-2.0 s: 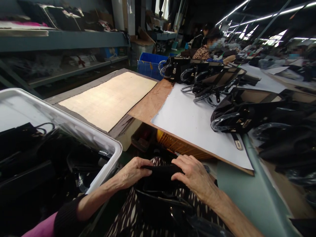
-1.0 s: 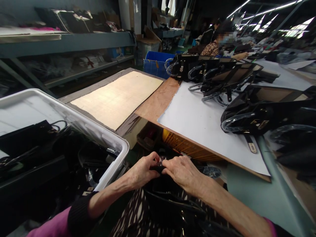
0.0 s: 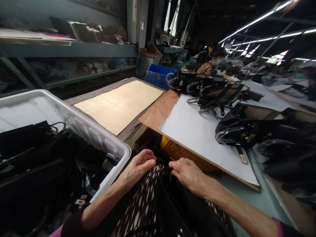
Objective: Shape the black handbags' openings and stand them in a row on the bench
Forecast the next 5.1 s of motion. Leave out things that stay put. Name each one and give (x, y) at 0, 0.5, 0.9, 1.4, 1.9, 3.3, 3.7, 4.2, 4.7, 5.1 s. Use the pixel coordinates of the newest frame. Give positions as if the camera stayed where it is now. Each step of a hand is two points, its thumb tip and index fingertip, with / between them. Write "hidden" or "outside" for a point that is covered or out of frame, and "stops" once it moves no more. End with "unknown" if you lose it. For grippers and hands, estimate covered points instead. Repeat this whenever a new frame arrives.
black handbag: (179, 201) (188, 187) (175, 199) (171, 199) (172, 199) (173, 197) (170, 193) (169, 193) (166, 190) (164, 190)
right hand: (173, 171)/(174, 175) (195, 162)/(194, 166) (201, 179)/(200, 183) (193, 181)/(195, 186) (193, 180)/(193, 186) (194, 180)/(200, 185) (192, 178)/(200, 183) (186, 178)/(187, 175) (181, 172)/(184, 176) (179, 174)/(180, 172)

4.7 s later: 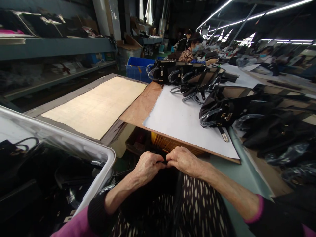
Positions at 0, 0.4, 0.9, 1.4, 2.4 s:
black handbag: (153, 188) (151, 187) (151, 190) (150, 189) (153, 195)
left hand: (164, 165)/(163, 169) (156, 164)/(156, 170) (156, 165)/(157, 171) (131, 177)/(135, 173) (132, 179)/(136, 180)
right hand: (167, 166)/(170, 168) (165, 168)/(166, 165) (159, 165)/(162, 169) (160, 163)/(166, 168) (155, 168)/(158, 174)

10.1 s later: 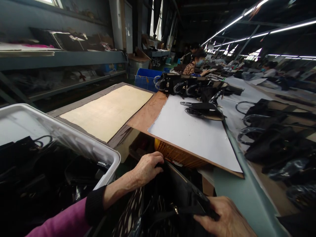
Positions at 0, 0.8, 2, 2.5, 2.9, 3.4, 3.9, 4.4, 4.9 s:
black handbag: (172, 199) (163, 192) (161, 192) (160, 191) (161, 188) stops
left hand: (162, 171)/(164, 168) (154, 170)/(151, 171) (155, 170)/(152, 172) (155, 169)/(152, 172) (155, 166)/(152, 168) (155, 167)/(152, 168) (157, 164)/(153, 167) stops
right hand: (196, 216)/(205, 223) (193, 197)/(189, 186) (183, 189)/(178, 183) (185, 190)/(181, 182) (182, 185)/(183, 178) (183, 179)/(181, 179) (183, 177)/(180, 177) (182, 172)/(182, 178) (176, 171)/(176, 175)

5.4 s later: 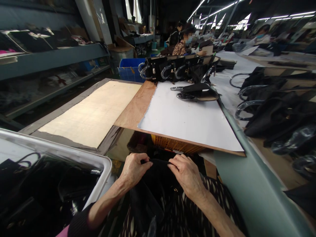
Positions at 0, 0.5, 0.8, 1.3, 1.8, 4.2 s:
black handbag: (157, 190) (152, 191) (152, 193) (150, 194) (148, 195) (156, 197)
left hand: (150, 163)/(148, 167) (150, 164)/(148, 167) (148, 164)/(145, 168) (144, 167)/(149, 156) (140, 167)/(143, 154) (133, 171)/(142, 164)
right hand: (169, 164)/(169, 167) (159, 160)/(161, 167) (154, 161)/(154, 166) (155, 164)/(155, 172) (150, 166)/(148, 167) (182, 179)/(188, 184)

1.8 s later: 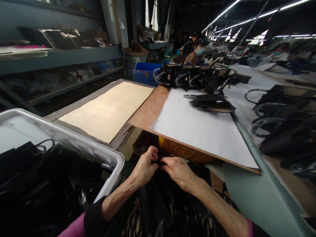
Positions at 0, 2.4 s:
black handbag: (162, 196) (170, 199)
left hand: (154, 167)/(158, 155) (148, 170)/(156, 165)
right hand: (164, 167)/(162, 168) (197, 186)/(203, 191)

